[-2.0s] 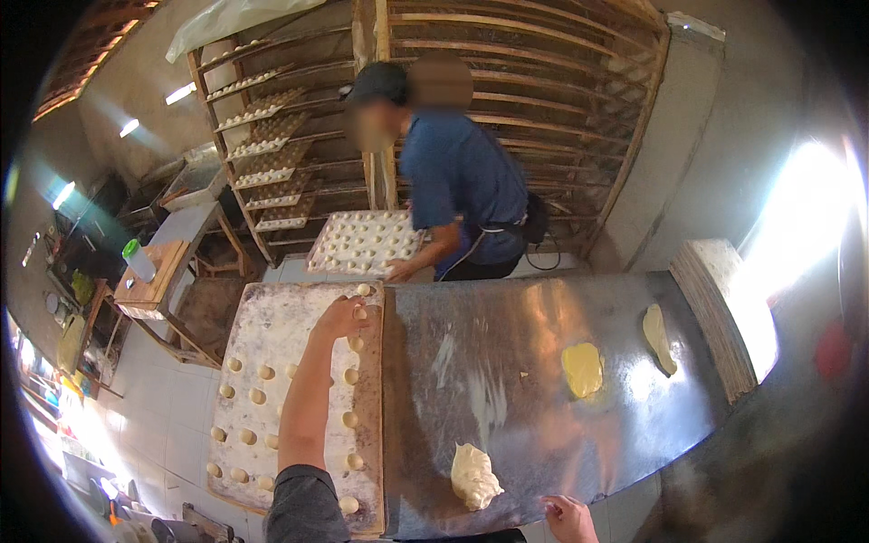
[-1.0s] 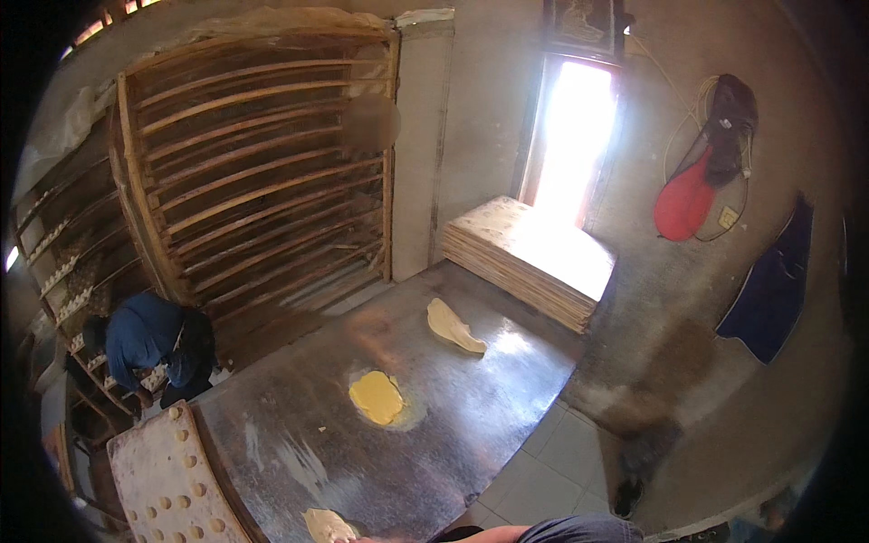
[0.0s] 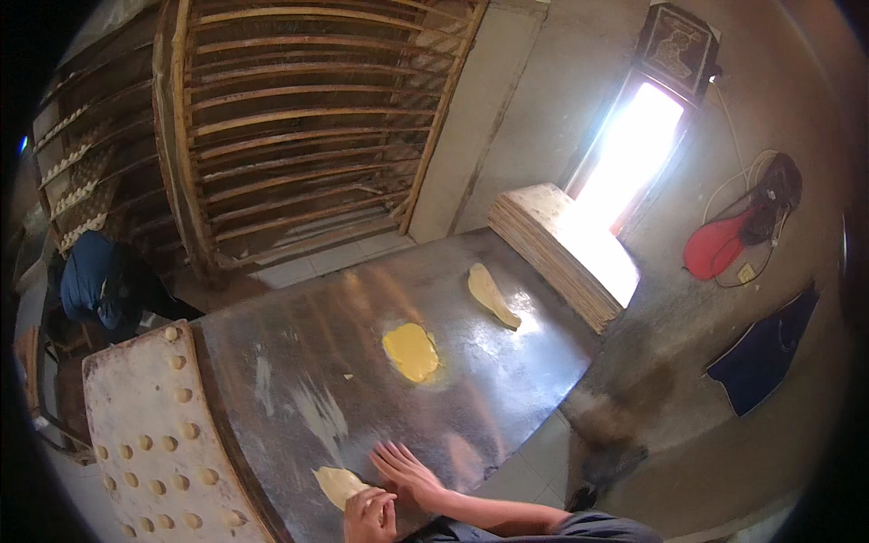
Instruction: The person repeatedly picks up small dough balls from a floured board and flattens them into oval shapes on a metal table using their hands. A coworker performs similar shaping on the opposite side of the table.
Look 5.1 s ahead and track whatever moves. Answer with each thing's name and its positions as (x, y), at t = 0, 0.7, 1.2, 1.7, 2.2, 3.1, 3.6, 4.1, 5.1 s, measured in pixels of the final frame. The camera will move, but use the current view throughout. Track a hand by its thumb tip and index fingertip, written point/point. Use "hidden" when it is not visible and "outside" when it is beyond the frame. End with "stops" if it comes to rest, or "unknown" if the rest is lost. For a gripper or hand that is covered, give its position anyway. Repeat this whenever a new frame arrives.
small dough ball: hidden hidden hidden hidden hidden hidden (371, 437) (267, 393) (161, 398)
left hand: (395, 506)/(391, 495) (402, 498)/(397, 475) (402, 503)/(396, 497) (387, 505)/(386, 495) (325, 521)/(326, 517) (322, 521)/(323, 513) (352, 526)/(352, 518) (400, 497)/(373, 483) (423, 516)/(416, 493)
right hand: (382, 468)/(377, 439) (385, 504)/(381, 499) (396, 516)/(390, 514) (406, 482)/(388, 461) (391, 451)/(383, 424) (375, 433)/(371, 407) (365, 425)/(363, 398) (256, 408)/(248, 392) (384, 491)/(375, 517)

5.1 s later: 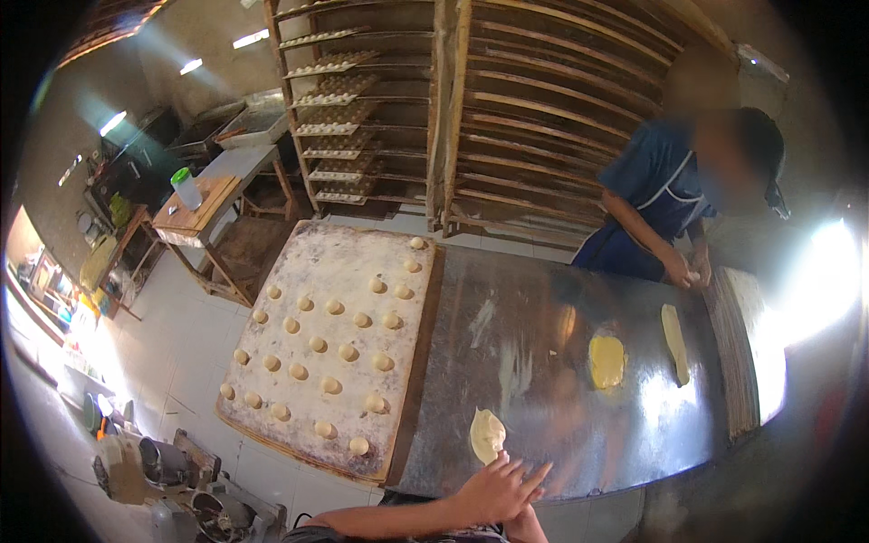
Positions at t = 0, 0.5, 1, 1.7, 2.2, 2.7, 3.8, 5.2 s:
small dough ball: hidden hidden hidden (515, 484) hidden hidden hidden (547, 417)
left hand: (530, 492)/(542, 470) (523, 467)/(514, 467) (499, 441)/(502, 429) (525, 457)/(512, 462) (513, 465)/(520, 457) (520, 433)/(512, 442) (494, 461)/(490, 453) (493, 484)/(493, 464)
right hand: (510, 458)/(483, 473) (524, 484)/(521, 496) (534, 434)/(538, 415) (517, 477)/(513, 484) (530, 488)/(528, 472) (537, 458)/(534, 474) (521, 440)/(530, 413) (556, 418)/(566, 406)

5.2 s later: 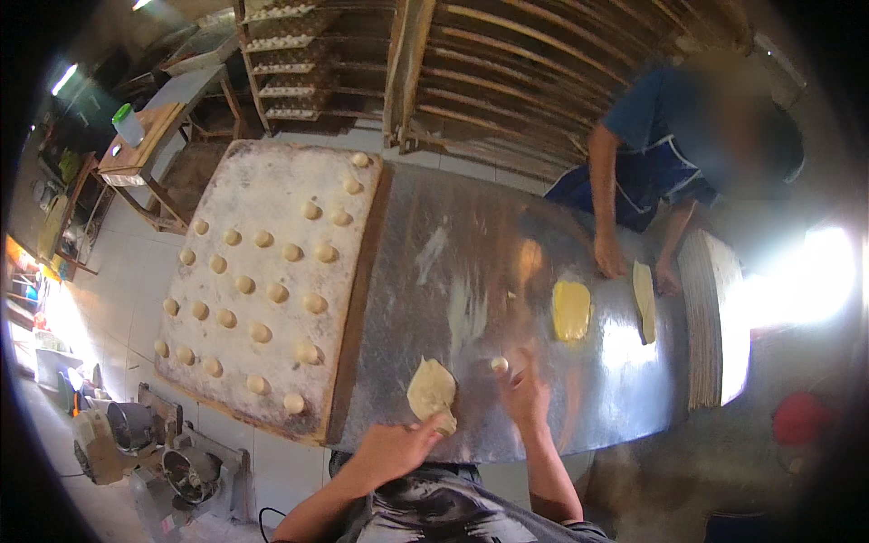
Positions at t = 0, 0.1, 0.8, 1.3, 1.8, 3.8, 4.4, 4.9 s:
small dough ball: (500, 365) (503, 363) (331, 176) stops
small dough ball: hidden hidden hidden hidden hidden hidden (485, 319) (341, 150)
left hand: (440, 442)/(439, 418) (463, 441)/(461, 415) (457, 432)/(458, 418) (479, 443)/(492, 425) (478, 419)/(473, 412) (444, 427)/(447, 429) (463, 437)/(451, 406) (443, 421)/(441, 394)
right hand: (510, 367)/(521, 354) (495, 360)/(502, 349) (482, 303)/(478, 299) (447, 416)/(435, 420) (500, 439)/(505, 441) (471, 377)/(474, 354) (472, 317)/(477, 305) (387, 173)/(401, 162)

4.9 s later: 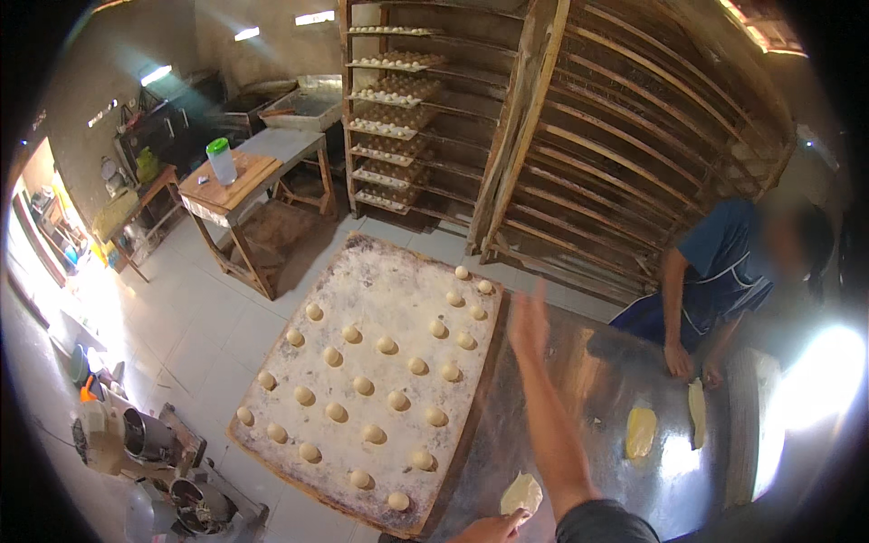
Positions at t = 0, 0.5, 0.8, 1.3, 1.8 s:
left hand: (519, 524)/(520, 502) outside/(535, 528) (552, 535)/(557, 524) (558, 520)/(550, 518) (541, 523)/(538, 519)
right hand: (515, 304)/(524, 294) (514, 510)/(499, 516) (535, 524)/(521, 538) (566, 523)/(576, 509) (572, 495)/(588, 473)

